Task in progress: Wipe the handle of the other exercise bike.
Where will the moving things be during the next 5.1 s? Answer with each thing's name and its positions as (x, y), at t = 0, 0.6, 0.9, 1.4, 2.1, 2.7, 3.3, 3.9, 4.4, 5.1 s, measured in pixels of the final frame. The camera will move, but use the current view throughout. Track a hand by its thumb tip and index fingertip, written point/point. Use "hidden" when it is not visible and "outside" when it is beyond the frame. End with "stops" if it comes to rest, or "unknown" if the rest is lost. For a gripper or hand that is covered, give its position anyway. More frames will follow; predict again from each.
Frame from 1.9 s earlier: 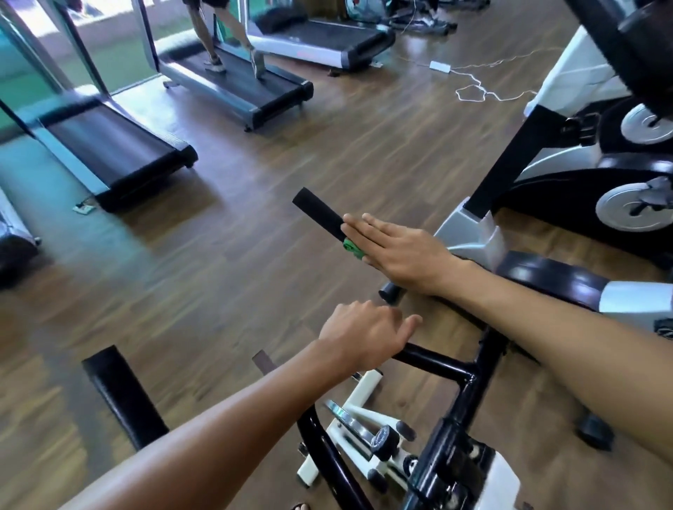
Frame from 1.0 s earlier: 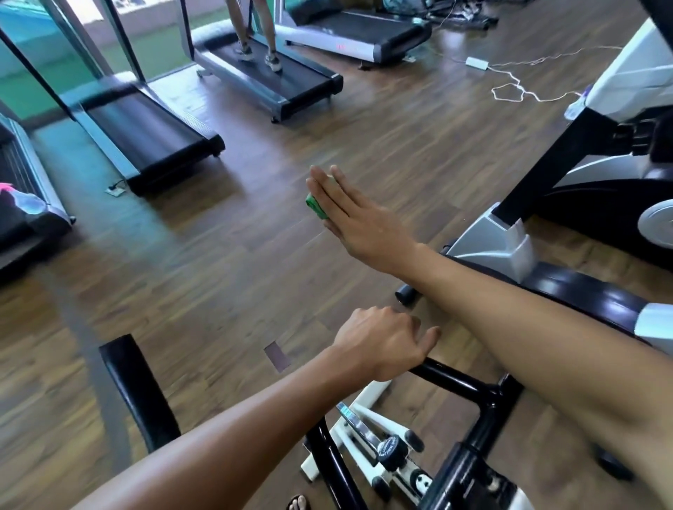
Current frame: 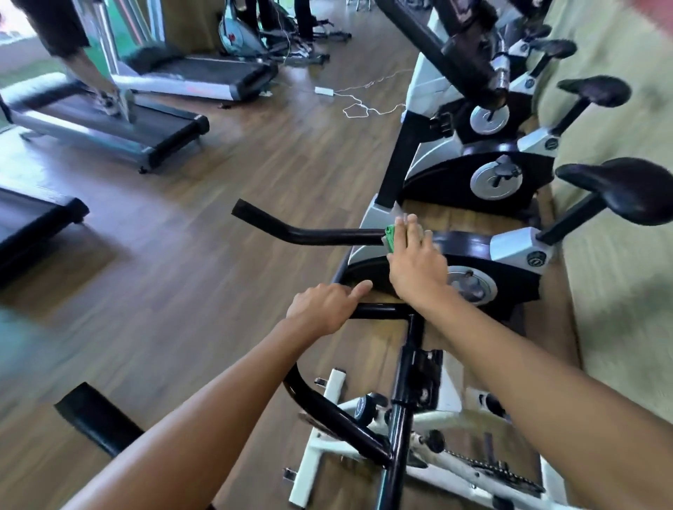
green checkered rag: (391, 238) (407, 252) (398, 242) (159, 277) (11, 260) (115, 163) (173, 190) (249, 225) (262, 230) (294, 232)
left hand: (371, 279)/(354, 310) (369, 281)/(347, 311) (347, 270)/(336, 293) (113, 297)/(126, 304) outside (104, 171)/(121, 177) (222, 182)/(224, 193) (299, 217)/(290, 223) (318, 215)/(314, 237) (365, 227)/(365, 235)
right hand: (391, 255)/(404, 218) (392, 282)/(424, 234) (400, 267)/(408, 221) (156, 309)/(159, 247) (8, 284)/(19, 231) (99, 173)/(120, 146) (171, 176)/(194, 163) (269, 214)/(267, 204) (276, 208)/(299, 218) (290, 215)/(321, 237)

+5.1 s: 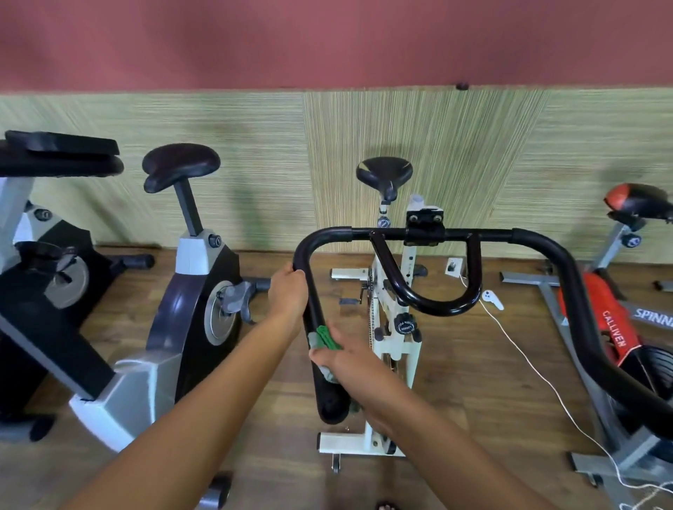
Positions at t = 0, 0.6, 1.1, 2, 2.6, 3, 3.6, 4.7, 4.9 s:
green checkered rag: (325, 345) (307, 286) (314, 274) (306, 262) (309, 263) (262, 266) (294, 237) (296, 266) (299, 263)
left hand: (297, 277)/(312, 272) (292, 280)/(305, 263) (293, 268)/(306, 263) (285, 256)/(302, 261) (279, 227)/(308, 240) (243, 248)/(270, 245) (299, 196)/(293, 220) (307, 226)/(312, 250) (307, 226)/(313, 243)
right hand: (310, 346)/(325, 312) (296, 285)/(305, 256) (300, 272)/(310, 247) (298, 249)/(297, 262) (303, 247)/(290, 250) (291, 241)/(294, 256) (329, 233)/(324, 225) (330, 235)/(334, 232) (329, 234)/(334, 231)

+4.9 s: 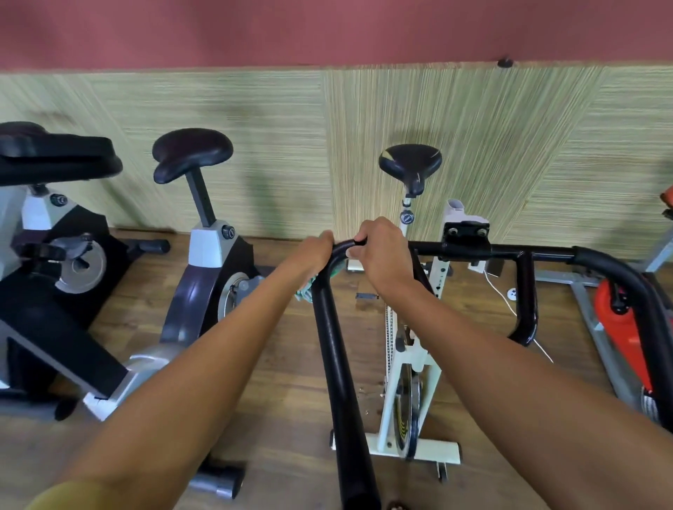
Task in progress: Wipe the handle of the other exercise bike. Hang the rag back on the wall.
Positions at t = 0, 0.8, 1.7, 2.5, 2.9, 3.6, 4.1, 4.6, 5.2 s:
green checkered rag: (318, 280) (316, 358) (345, 504) (433, 502) outside outside outside outside (664, 124)
left hand: (327, 237)/(335, 257) (327, 340)/(338, 360) (335, 407)/(356, 451) (439, 465)/(446, 459) outside outside outside outside outside/(660, 123)
right hand: (353, 247)/(359, 243) (325, 310)/(332, 337) (318, 310)/(324, 329) (417, 447)/(408, 453) outside outside outside outside outside/(647, 119)

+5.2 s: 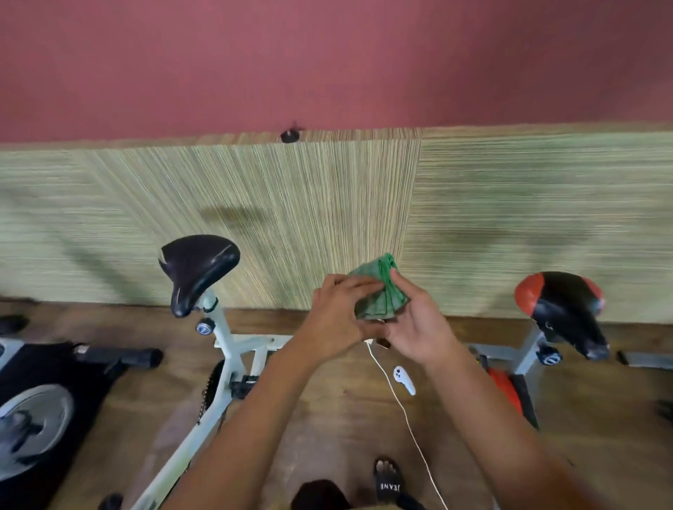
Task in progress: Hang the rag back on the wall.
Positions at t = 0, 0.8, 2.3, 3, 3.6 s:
green checkered rag: (379, 288) (314, 203) (347, 131) (354, 138) (350, 132)
left hand: (390, 330)/(381, 281) (290, 183)/(297, 191) (329, 129)/(331, 126) (338, 138)/(338, 125) (334, 127)/(333, 119)
right hand: (389, 271)/(361, 276) (333, 210)/(330, 203) (357, 133)/(359, 129) (370, 139)/(367, 128) (365, 125)/(363, 117)

